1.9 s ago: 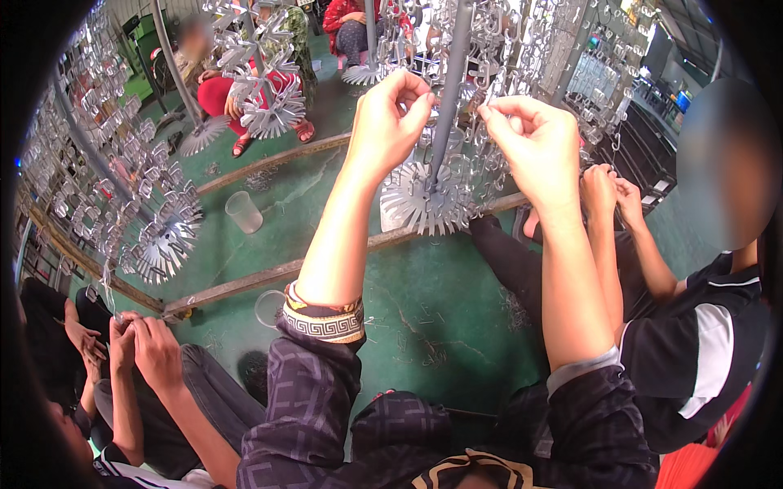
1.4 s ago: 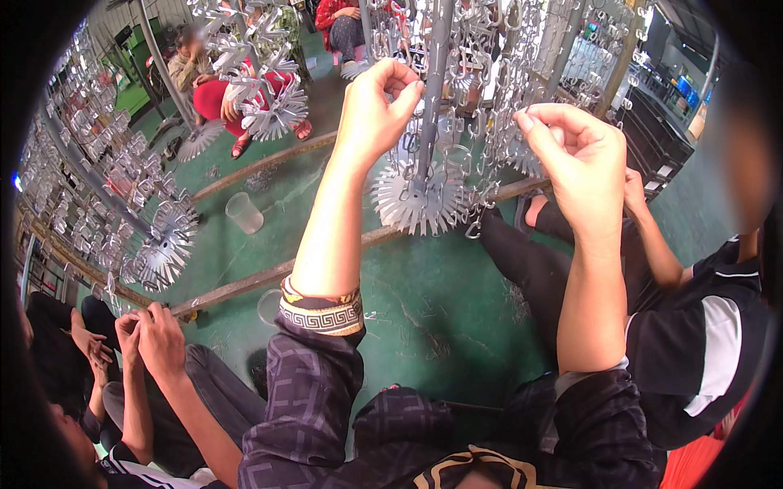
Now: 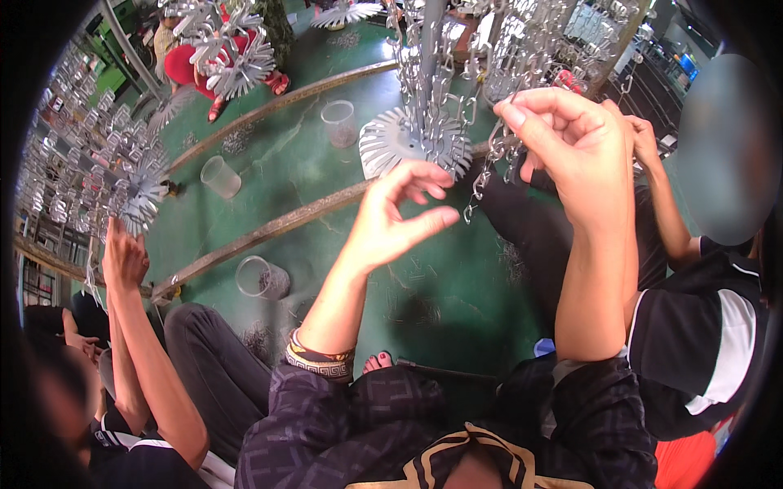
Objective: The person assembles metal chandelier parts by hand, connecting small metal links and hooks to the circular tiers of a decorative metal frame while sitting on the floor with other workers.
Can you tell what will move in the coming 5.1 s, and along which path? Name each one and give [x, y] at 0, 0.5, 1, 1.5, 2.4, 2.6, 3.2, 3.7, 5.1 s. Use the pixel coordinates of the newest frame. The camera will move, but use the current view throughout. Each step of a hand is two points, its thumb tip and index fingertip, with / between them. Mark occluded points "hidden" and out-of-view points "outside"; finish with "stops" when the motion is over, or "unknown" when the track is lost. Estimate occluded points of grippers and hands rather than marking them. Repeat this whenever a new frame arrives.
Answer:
chain of small metal hooks and clips: [486, 169] [408, 245] [374, 304] [368, 314] [377, 305] [377, 307] [381, 310] [375, 311] [371, 308]
left hand: [452, 217]/[446, 179] [412, 285]/[410, 258] [378, 318]/[373, 308] [344, 315]/[340, 308] [286, 311]/[287, 314] [285, 311]/[286, 315] [286, 317]/[283, 318] [334, 309]/[333, 309] [277, 358]/[275, 358]
right hand: [503, 110]/[501, 105] [403, 221]/[399, 216] [372, 295]/[369, 294] [372, 302]/[372, 300] [383, 302]/[384, 302] [381, 309]/[381, 301] [390, 302]/[390, 299] [380, 311]/[382, 305] [374, 298]/[375, 298]

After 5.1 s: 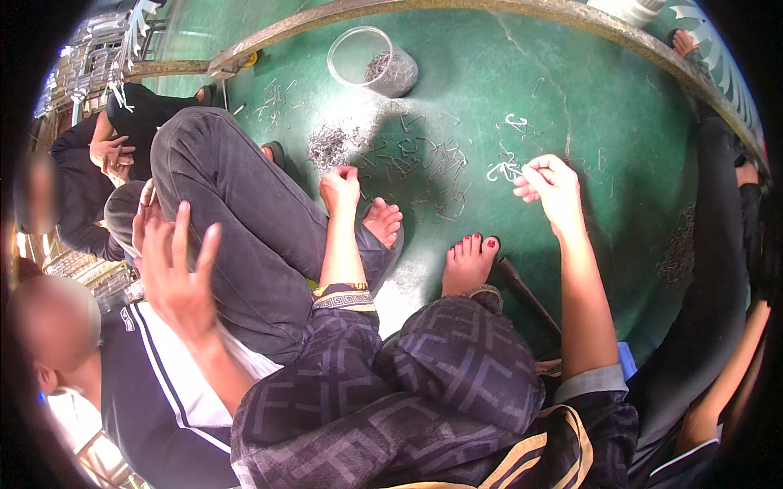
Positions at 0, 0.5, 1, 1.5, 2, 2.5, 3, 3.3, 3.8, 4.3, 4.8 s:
chain of small metal hooks and clips: [509, 170] [507, 172] [507, 171] [508, 171] [504, 167] [500, 167] [495, 168] [501, 172] [503, 172] [511, 148] [527, 146]
left hand: [353, 171]/[350, 169] [339, 150]/[324, 138] [331, 137]/[328, 119] [382, 152]/[384, 141] [406, 130]/[403, 133] [454, 144]/[455, 143] [491, 142]/[488, 139] [469, 133]/[468, 130] [483, 154]/[481, 151] [507, 164]/[500, 157] [348, 162]/[343, 153]
right hand: [526, 168]/[527, 168] [524, 170]/[524, 170] [526, 169]/[526, 171] [527, 170]/[525, 171] [520, 170]/[518, 168] [514, 174]/[513, 170] [504, 173]/[503, 168] [521, 180]/[528, 172] [509, 178]/[514, 176] [521, 156]/[524, 151] [533, 152]/[538, 147]

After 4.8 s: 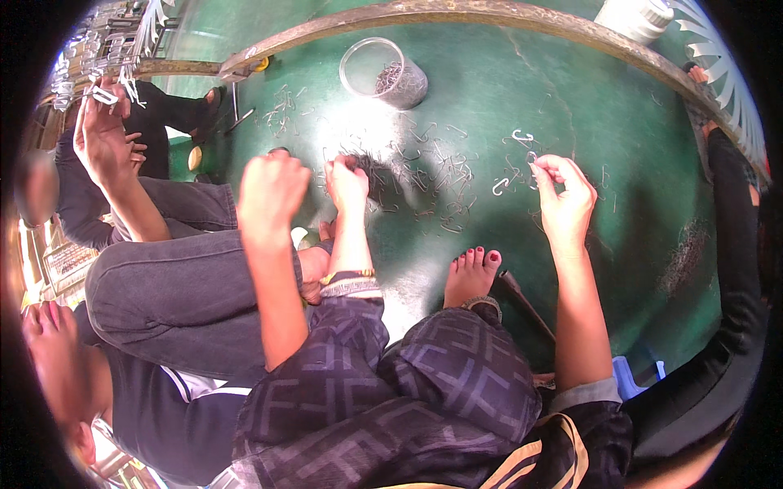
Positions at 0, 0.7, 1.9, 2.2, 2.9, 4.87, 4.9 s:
chain of small metal hooks and clips: [532, 160] [537, 158] [521, 161] [518, 167] [533, 160] stops
left hand: [355, 171]/[350, 162] [340, 137]/[338, 135] [496, 166]/[492, 162] [511, 154]/[505, 153] [376, 178]/[364, 168] [310, 183]/[309, 187] [312, 182]/[309, 186]
right hand: [538, 166]/[543, 162] [545, 166]/[551, 161] [530, 169]/[534, 167] [524, 173]/[528, 169] [543, 168]/[547, 163] stops

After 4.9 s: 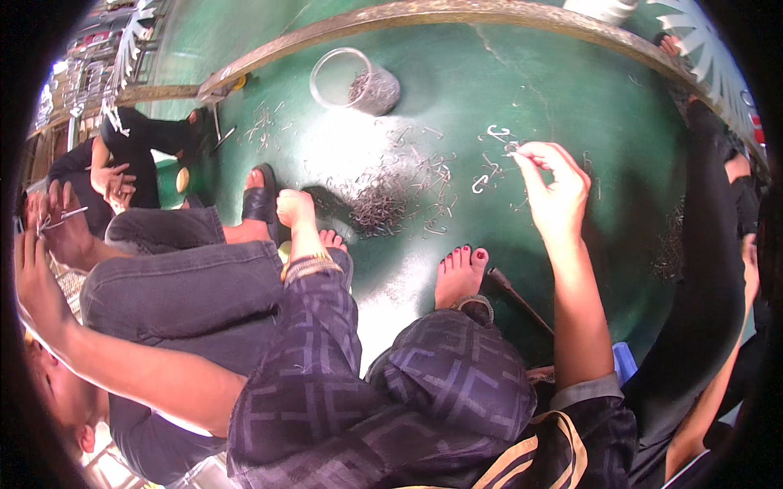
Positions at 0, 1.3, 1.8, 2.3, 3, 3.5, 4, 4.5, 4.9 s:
chain of small metal hooks and clips: [511, 149] [458, 155] [486, 178] [502, 173] [526, 156] [518, 164] [511, 164] [508, 167] [490, 158]
small silver J-shaped clip: [480, 183] [481, 185] [504, 157] hidden hidden hidden hidden hidden hidden
left hand: [296, 193]/[294, 198] [451, 149]/[451, 142] [483, 173]/[480, 172] [484, 170]/[483, 158] [352, 165]/[351, 164] [339, 172]/[339, 172] [351, 169]/[349, 170] [417, 147]/[417, 145] [483, 162]/[482, 157]
right hand: [522, 156]/[527, 152] [485, 185]/[491, 177] [512, 159]/[517, 158] [512, 157]/[512, 147] [530, 147]/[529, 134] [528, 151]/[524, 136] [527, 154]/[522, 140] [514, 159]/[512, 142] [501, 163]/[506, 131]

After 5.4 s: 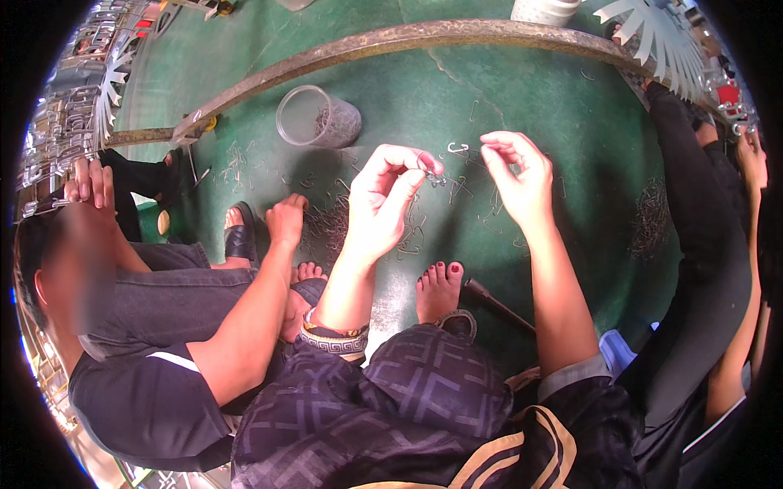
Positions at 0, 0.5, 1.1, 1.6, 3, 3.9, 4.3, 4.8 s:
chain of small metal hooks and clips: [434, 178] [423, 183] [435, 183] [429, 182] [424, 181] [466, 159] [467, 159] [487, 147]
small silver J-shaped clip: [458, 148] [454, 150] [489, 176] [490, 184] [470, 198] [466, 142] [467, 143] [482, 129]
left hand: [423, 173]/[421, 168] [411, 175]/[409, 170] [418, 174]/[416, 167] [418, 175]/[416, 168] [404, 172]/[400, 164] [457, 179]/[457, 170] [423, 164]/[424, 153] [406, 216]/[402, 216]
right hand: [487, 150]/[486, 139] [466, 154]/[464, 145] [486, 180]/[490, 181] [493, 183]/[495, 181] [478, 198]/[481, 193] [475, 152]/[474, 144] [477, 152]/[479, 144] [493, 144]/[496, 133]

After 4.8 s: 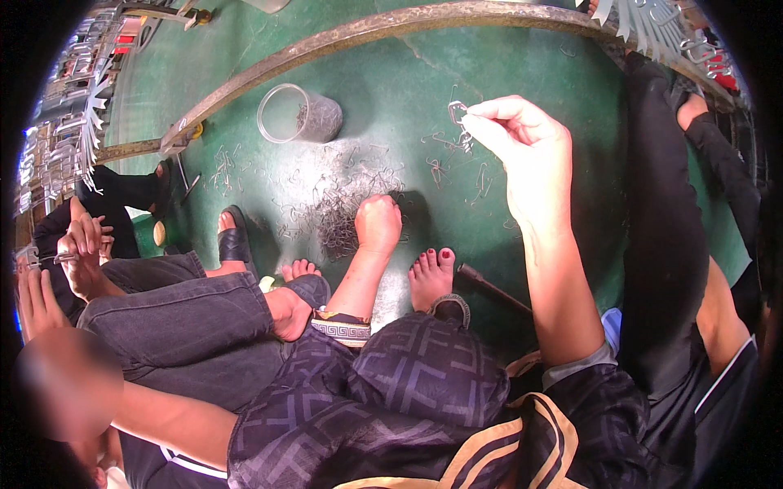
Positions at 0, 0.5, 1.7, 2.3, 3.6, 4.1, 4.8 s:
chain of small metal hooks and clips: [462, 127] [461, 103] [703, 67] hidden hidden hidden hidden
left hand: [395, 206]/[392, 206] [384, 189]/[379, 189] unknown
right hand: [468, 124]/[471, 112] [472, 117]/[474, 105] [668, 36]/[662, 26] unknown

